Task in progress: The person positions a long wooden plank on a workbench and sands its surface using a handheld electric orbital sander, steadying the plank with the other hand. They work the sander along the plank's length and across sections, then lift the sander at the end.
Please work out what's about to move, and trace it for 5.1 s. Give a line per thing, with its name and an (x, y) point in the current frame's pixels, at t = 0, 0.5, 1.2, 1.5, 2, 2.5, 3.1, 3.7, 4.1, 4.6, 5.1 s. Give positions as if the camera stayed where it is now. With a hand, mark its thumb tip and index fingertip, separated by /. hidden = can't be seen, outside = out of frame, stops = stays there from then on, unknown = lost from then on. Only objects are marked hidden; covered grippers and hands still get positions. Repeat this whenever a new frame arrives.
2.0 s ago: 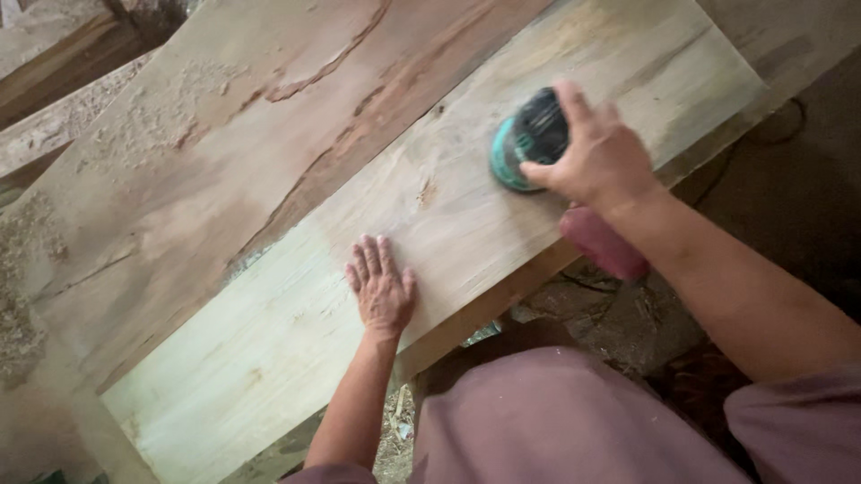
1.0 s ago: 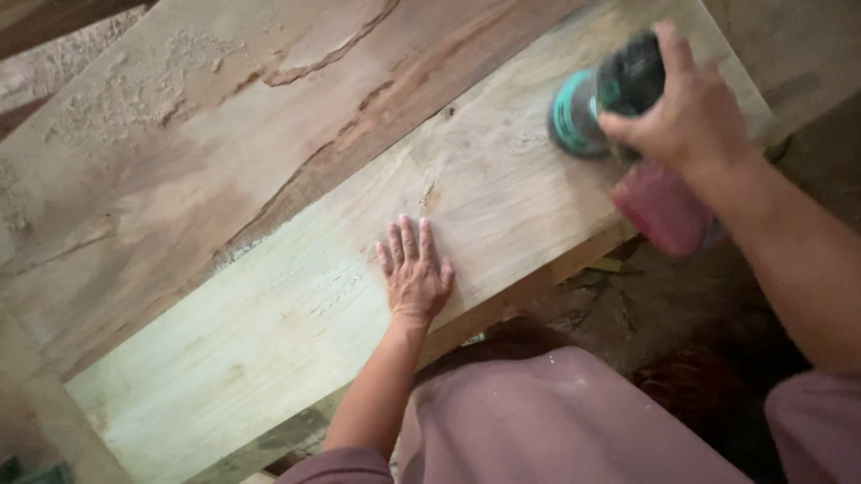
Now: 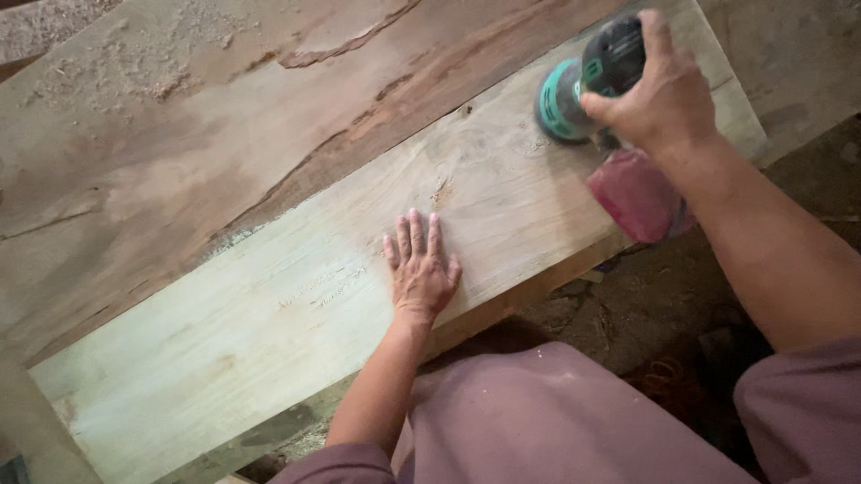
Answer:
teal and black orbital sander with red dust bag: (592, 89) (656, 65) (538, 128) (669, 73) (704, 77) (713, 47) (660, 150) (690, 154) (775, 134) (635, 192) (762, 151)
left hand: (454, 256)/(432, 214) (456, 257)/(435, 215) (411, 253)/(388, 219) (415, 260)/(391, 222) (417, 266)/(391, 228) (417, 268)/(391, 230) (417, 256)/(391, 219) (411, 255)/(391, 220) stops
right hand: (590, 104)/(649, 17) (666, 60)/outside (519, 150)/(560, 69) (670, 70)/(730, 12) (711, 78)/(791, 4) (737, 49)/(786, 17) (646, 167)/(718, 104) (685, 165)/(749, 115) (785, 137)/outside (627, 213)/(683, 152) (775, 155)/outside

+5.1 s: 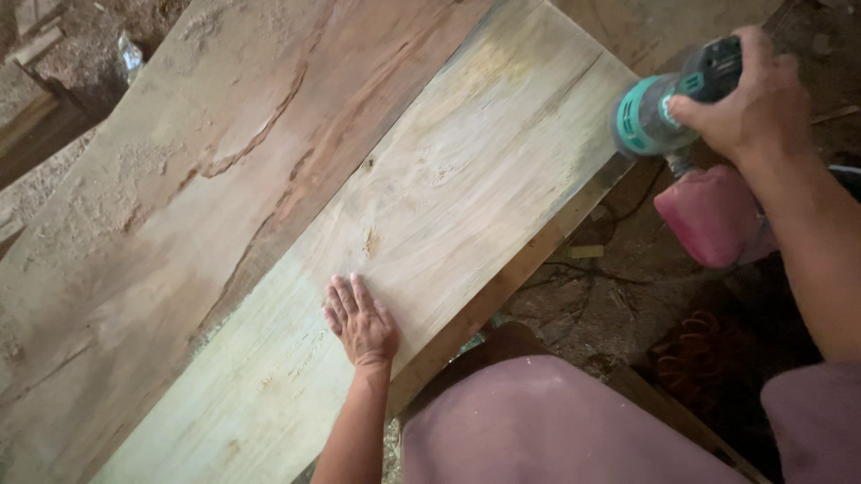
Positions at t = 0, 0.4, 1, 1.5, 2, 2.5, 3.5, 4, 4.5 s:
teal and black orbital sander with red dust bag: (669, 108) (663, 114) (546, 212) (628, 94) (450, 194) (502, 112) (298, 335) (438, 200) (323, 313)
left hand: (379, 303)/(352, 275) (381, 301)/(353, 274) (372, 316)/(349, 290) (328, 400)/(294, 382) (330, 399)/(295, 379) (352, 395)/(312, 378) (318, 416)/(290, 400) (274, 436)/(237, 432) (274, 405)/(241, 389)
right hand: (682, 108)/(743, 45) (664, 119)/(723, 52) (544, 235)/(571, 164) (638, 95)/(674, 31) (452, 216)/(460, 141) (519, 109)/(523, 47) (311, 354)/(285, 290) (442, 204)/(448, 145) (333, 335)/(319, 267)

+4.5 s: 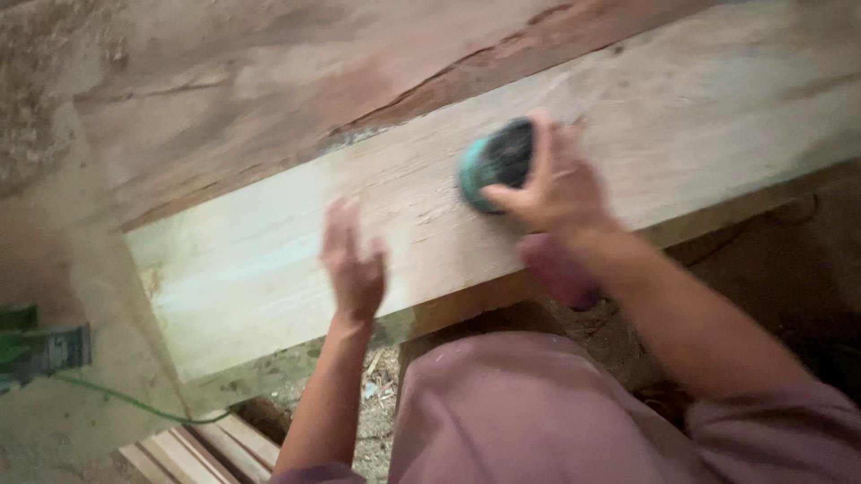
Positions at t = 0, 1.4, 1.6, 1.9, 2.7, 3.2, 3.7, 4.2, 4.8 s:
teal and black orbital sander with red dust bag: (498, 165) (633, 124) (595, 121) (551, 136) (636, 106) (589, 105) (635, 120) (586, 121) (349, 183)
right hand: (491, 194)/(530, 114) (615, 113)/(659, 77) (582, 116)/(617, 82) (530, 133)/(558, 100) (628, 108)/(680, 38) (604, 119)/(640, 44) (654, 122)/(698, 64) (602, 119)/(639, 51) (337, 207)/(342, 141)

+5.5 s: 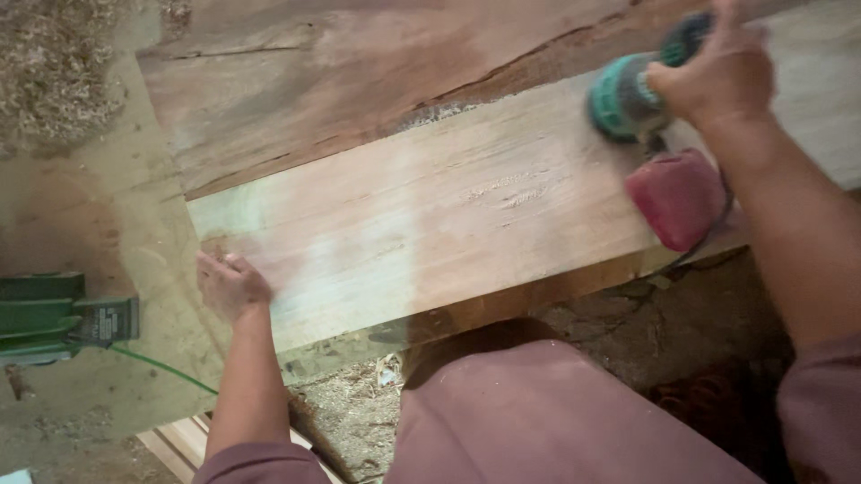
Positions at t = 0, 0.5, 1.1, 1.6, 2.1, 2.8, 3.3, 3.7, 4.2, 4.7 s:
teal and black orbital sander with red dust bag: (643, 90) (516, 110) (482, 131) (641, 113) (447, 181) (690, 139) (523, 137) (640, 82) (507, 106) (361, 172)
right hand: (652, 77)/(717, 4) (514, 132)/(550, 44) (484, 160)/(509, 76) (643, 118)/(711, 35) (439, 218)/(460, 126) (688, 146)/(767, 75) (522, 157)/(561, 67) (651, 82)/outside (512, 117)/(543, 30) (365, 207)/(360, 116)

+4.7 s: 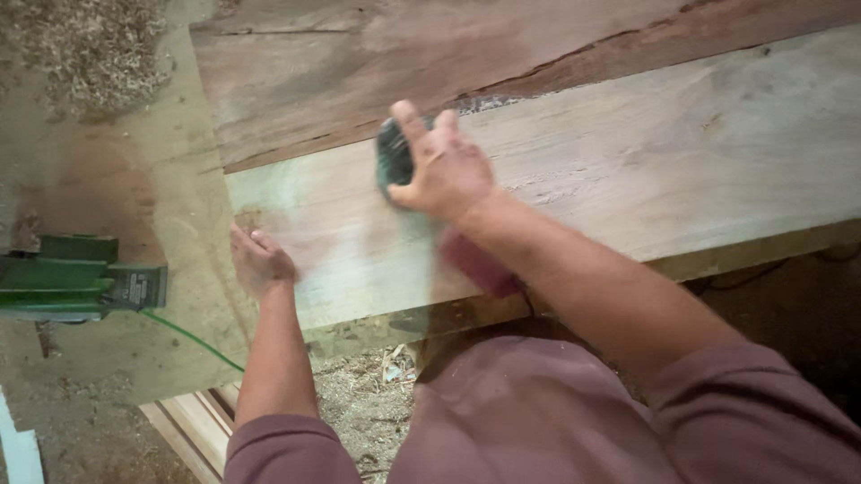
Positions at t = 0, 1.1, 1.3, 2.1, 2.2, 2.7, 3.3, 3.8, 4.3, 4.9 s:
teal and black orbital sander with red dust bag: (400, 159) (572, 159) (484, 190) (588, 185) (584, 195) (567, 175) (602, 195) (712, 198) (477, 252) (639, 207)
left hand: (256, 232)/(232, 221) (253, 231)/(229, 221) (253, 230)/(228, 220) (264, 235)/(238, 225) (263, 234)/(237, 224) (264, 234)/(238, 225) (259, 232)/(231, 221) (265, 233)/(239, 225) (267, 235)/(225, 218) (320, 275)/(281, 255)
right hand: (399, 194)/(404, 103) (568, 186)/(616, 101) (483, 226)/(504, 140) (600, 218)/(629, 141) (599, 230)/(623, 150) (573, 203)/(599, 122) (611, 228)/(648, 151) (732, 207)/(795, 165) (470, 286)/(481, 214) (634, 230)/(678, 157)

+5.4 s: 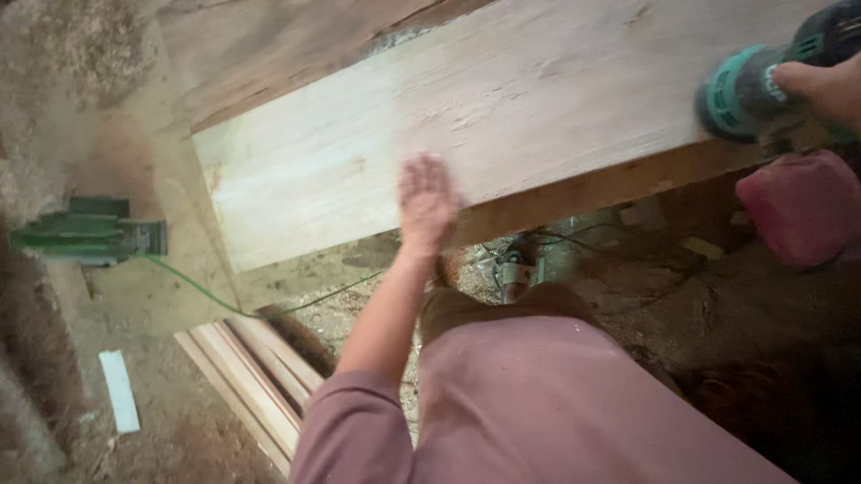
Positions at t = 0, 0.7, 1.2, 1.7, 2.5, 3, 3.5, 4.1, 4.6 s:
teal and black orbital sander with red dust bag: (770, 86) (559, 145) (478, 175) (738, 136) (473, 195) (741, 115) (764, 88) (568, 133) (645, 141)
left hand: (455, 193)/(433, 160) (402, 241)/(397, 206) (289, 212)/(267, 190) (287, 210)/(257, 191) (289, 213)/(260, 187) (404, 224)/(379, 191) (544, 241)/(540, 191) (458, 247)/(449, 204) (260, 242)/(236, 240)
right hand: (757, 88)/(829, 14) (550, 166)/(605, 86) (470, 199)/(510, 126) (743, 138)/(843, 81) (465, 225)/(498, 155) (737, 112)/(825, 41) (756, 96)/(836, 32) (570, 158)/(612, 74) (668, 165)/(673, 84)

